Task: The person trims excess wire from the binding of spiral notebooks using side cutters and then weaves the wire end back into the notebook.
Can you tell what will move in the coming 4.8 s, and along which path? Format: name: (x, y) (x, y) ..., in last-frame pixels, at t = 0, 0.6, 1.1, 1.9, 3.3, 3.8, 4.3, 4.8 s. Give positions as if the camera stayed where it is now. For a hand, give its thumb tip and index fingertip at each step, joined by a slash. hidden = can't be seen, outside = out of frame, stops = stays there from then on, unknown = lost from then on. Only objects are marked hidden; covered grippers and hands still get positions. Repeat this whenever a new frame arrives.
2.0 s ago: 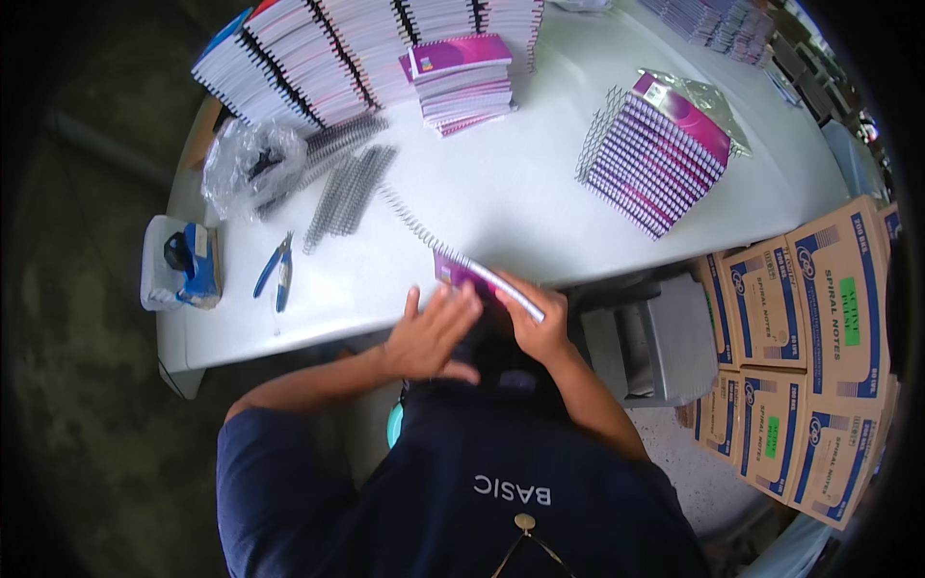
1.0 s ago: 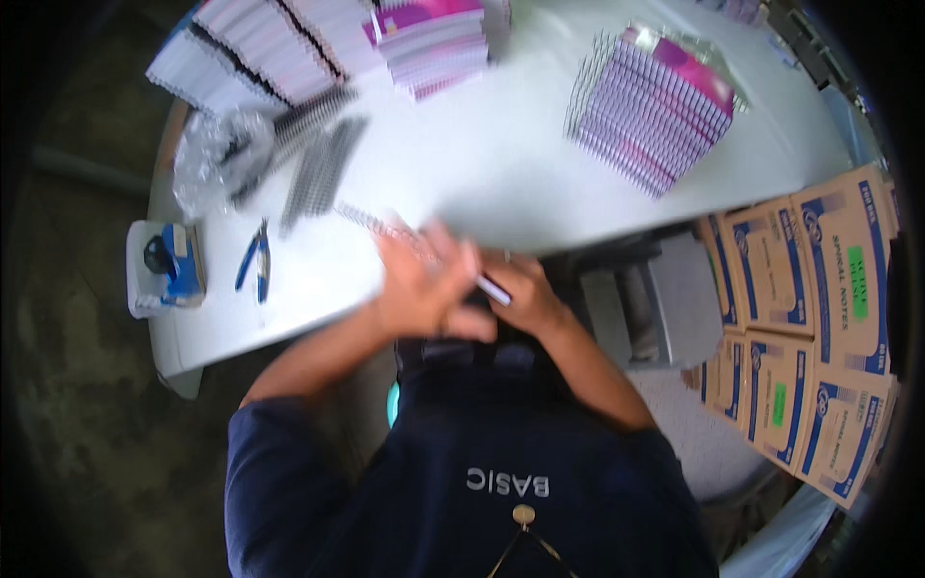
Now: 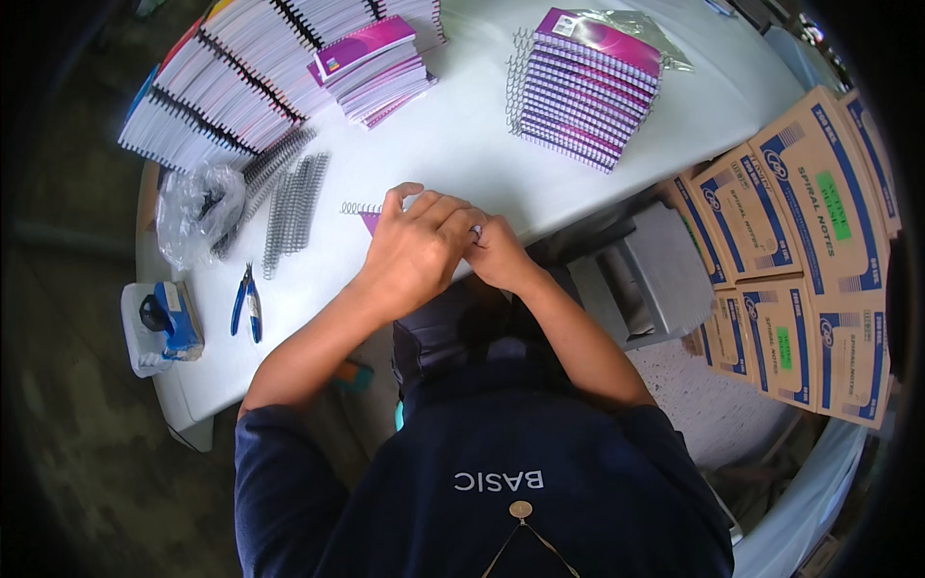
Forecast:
purple spiral notebook: (412, 224) (567, 39) (602, 47) (599, 64) (447, 107) (418, 127) stops
stack of purple spiral notebooks: (584, 95) (584, 95) (584, 95) (584, 118) (483, 159) (466, 177) stops
blue-handled side cutters: (247, 299) (247, 299) (247, 299) (247, 299) (247, 299) (248, 296) (400, 263) (447, 271)
left hand: (465, 240)/(474, 223) (552, 63)/(483, 18) (563, 19)/(536, 13) (499, 32)/(528, 76) (391, 98)/(379, 121) (257, 307)/(235, 307) (381, 253)/(416, 240) (417, 258)/(459, 248)
right hand: (451, 241)/(438, 215) (647, 91)/(653, 57) (641, 72)/(658, 61) (674, 119)/(622, 124) (521, 170)/(559, 104) (592, 575)/(566, 567) (406, 214)/(396, 190) (436, 216)/(430, 201)

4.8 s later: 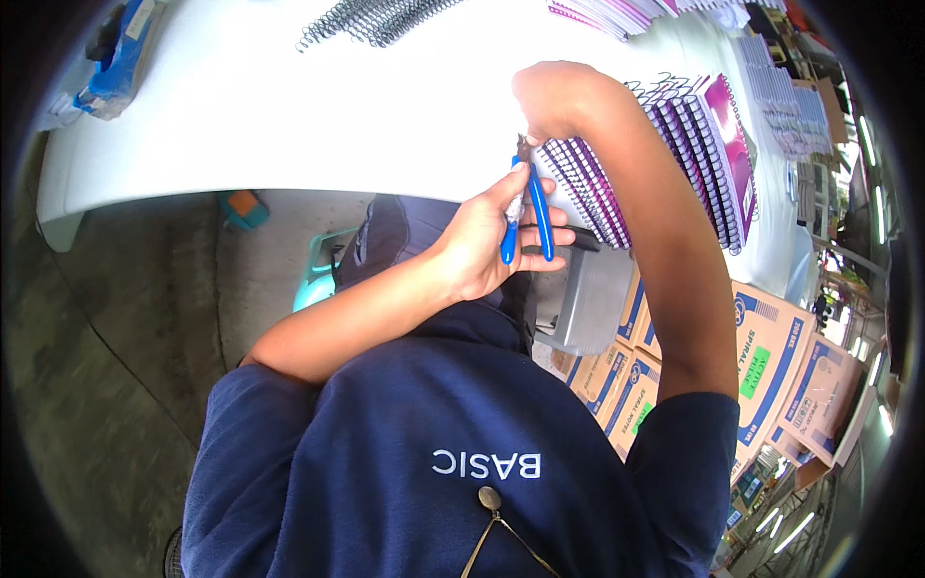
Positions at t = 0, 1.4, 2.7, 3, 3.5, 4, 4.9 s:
blue-handled side cutters: (526, 199) (536, 205) (555, 196) (566, 202) (577, 199) (581, 200) (604, 196)
left hand: (512, 164)/(555, 189) (539, 162)/(564, 208) (551, 153)/(577, 207) (564, 153)/(592, 204) (567, 150)/(597, 202) (574, 153)/(599, 204) (593, 152)/(615, 207)
right hand: (544, 138)/(546, 120) (549, 132)/(535, 119) (562, 128)/(550, 120) (582, 116)/(581, 112) (597, 114)/(592, 102) (607, 111)/(604, 101) (618, 108)/(611, 104)

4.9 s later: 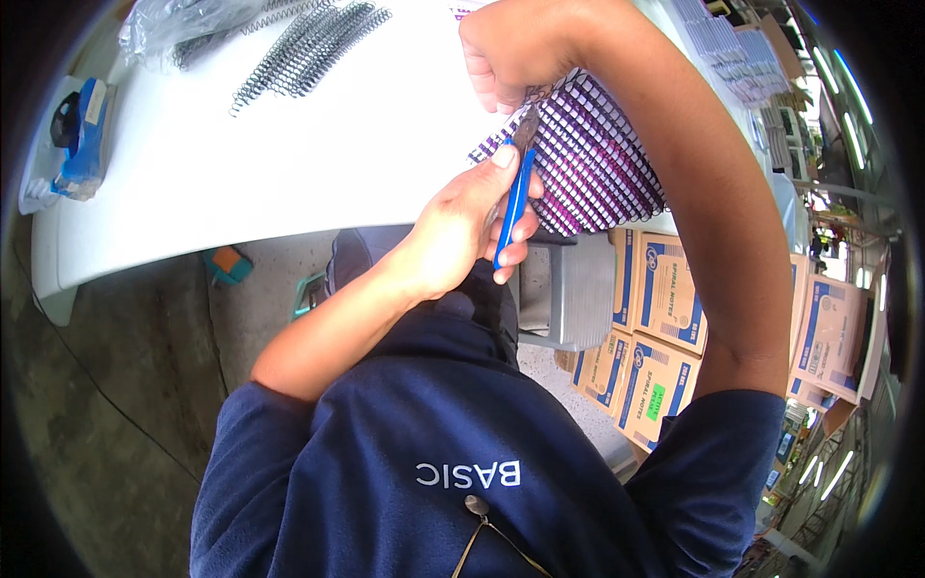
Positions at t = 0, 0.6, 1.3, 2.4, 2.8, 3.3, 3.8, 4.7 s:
blue-handled side cutters: (515, 185) (547, 201) (555, 184) (304, 127) (304, 127) (318, 126) (558, 193) (541, 147)
bunch of black wire offcuts: hidden hidden hidden (398, 71) (243, 44) hidden hidden hidden
left hand: (501, 146)/(544, 194) (522, 144)/(575, 196) (524, 120)/(583, 175) (308, 107)/(328, 80) (208, 39)/(255, 3) (321, 166)/(281, 122) (505, 132)/(583, 186) (544, 162)/(506, 148)
right hand: (523, 96)/(518, 94) (521, 88)/(526, 77) (521, 91)/(520, 75) (347, 54)/(347, 56) (362, 135)/(361, 95) (604, 131)/(626, 89) (595, 113)/(595, 82) (592, 124)/(606, 77)

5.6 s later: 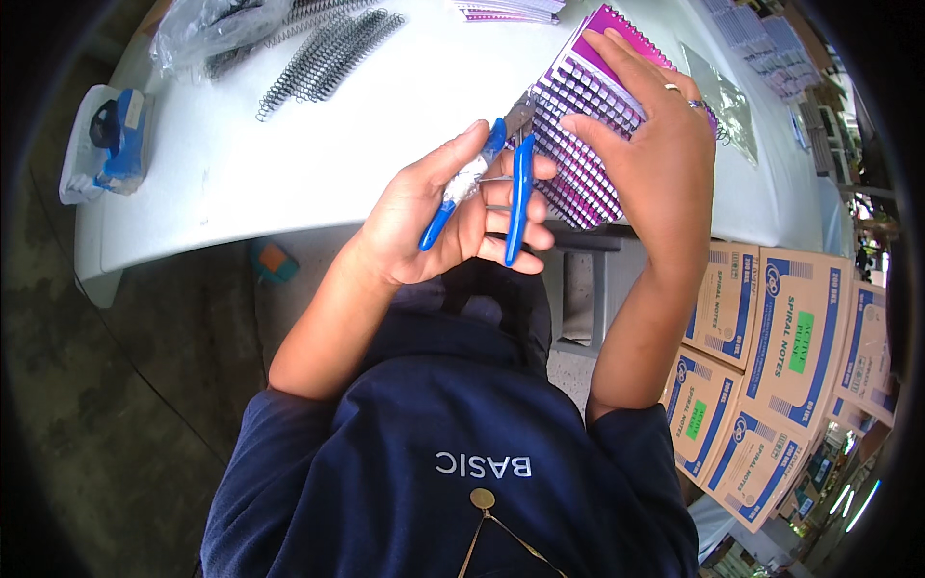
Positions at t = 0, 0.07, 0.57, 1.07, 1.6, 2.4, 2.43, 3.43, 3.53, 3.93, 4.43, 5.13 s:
blue-handled side cutters: (494, 173) (494, 173) (500, 151) (491, 155) (487, 153) (480, 169) (471, 188) (482, 160) (487, 160) (478, 166) (475, 169) (449, 196)
left hand: (487, 122)/(552, 174) (499, 132)/(539, 175) (518, 156)/(492, 149) (512, 167)/(476, 157) (503, 160)/(476, 164) (499, 171)/(495, 162) (491, 163)/(503, 169) (492, 163)/(488, 170) (501, 166)/(491, 172) (489, 171)/(474, 178) (487, 170)/(463, 181) (443, 140)/(497, 183)
right hand: (578, 119)/(592, 40) (574, 122)/(591, 40) (576, 126)/(595, 39) (576, 134)/(598, 34) (567, 137)/(592, 33) (563, 129)/(587, 20) (564, 129)/(587, 20) (564, 130)/(577, 18) (563, 133)/(564, 22) (558, 137)/(549, 32) (557, 143)/(544, 38) (561, 130)/(538, 37)

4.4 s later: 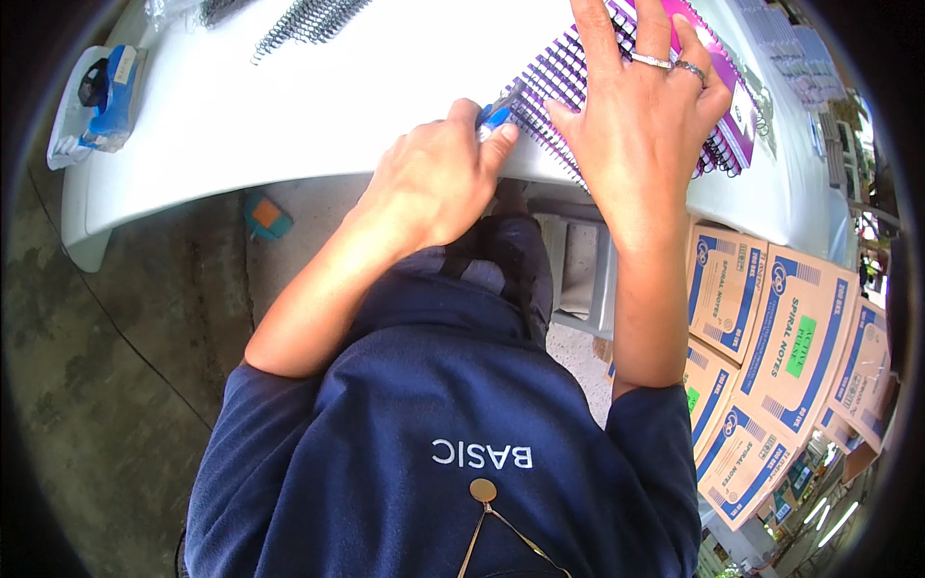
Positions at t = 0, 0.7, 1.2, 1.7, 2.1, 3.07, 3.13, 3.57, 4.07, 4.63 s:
stack of purple spiral notebooks: (610, 92) (610, 92) (610, 92) (610, 92) (610, 92) (610, 92) (610, 92) (610, 92) (610, 92) (650, 99)
blue-handled side cutters: (493, 117) (463, 142) (490, 120) (463, 155) (469, 164) (490, 122) (460, 159) (487, 123) (459, 124) (378, 46)
left hand: (505, 122)/(475, 133) (458, 84)/(514, 137) (497, 109)/(492, 141) (465, 100)/(510, 151) (469, 102)/(517, 154) (495, 117)/(483, 159) (495, 115)/(478, 156) (491, 128)/(460, 139) (454, 131)/(435, 125) (567, 74)/(540, 81)
right hand: (585, 100)/outside (590, 88)/outside (581, 103)/outside (578, 92)/outside (582, 94)/outside (583, 83)/outside (585, 81)/outside (583, 87)/outside (590, 57)/outside (705, 54)/(646, 40)

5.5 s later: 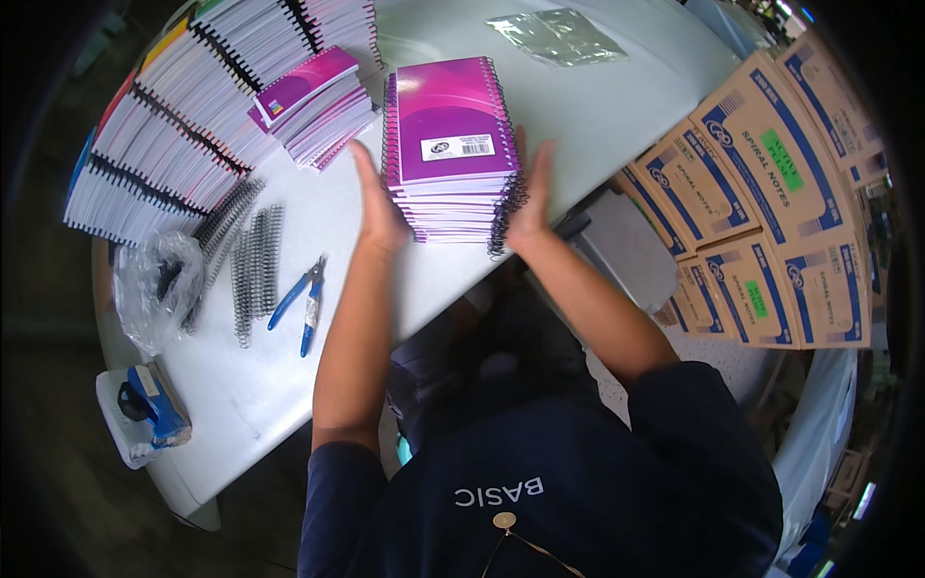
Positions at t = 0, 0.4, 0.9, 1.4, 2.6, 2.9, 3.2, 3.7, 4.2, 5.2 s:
left hand: (348, 140)/(415, 131) (344, 143)/(411, 129) (296, 142)/(371, 79) (280, 141)/(349, 92) (333, 144)/(392, 124) (314, 210)/(338, 198) (365, 220)/(405, 203) (295, 200)/(330, 158) (317, 158)/(334, 170) (323, 298)/(285, 288)
right hand: (547, 140)/(506, 127) (545, 138)/(519, 121) (576, 147)/(553, 78) (603, 120)/(590, 69) (534, 111)/(520, 95) (502, 98)/(458, 110) (542, 125)/(488, 138) (494, 195)/(539, 132) (453, 153)/(491, 86) (405, 310)/(383, 291)

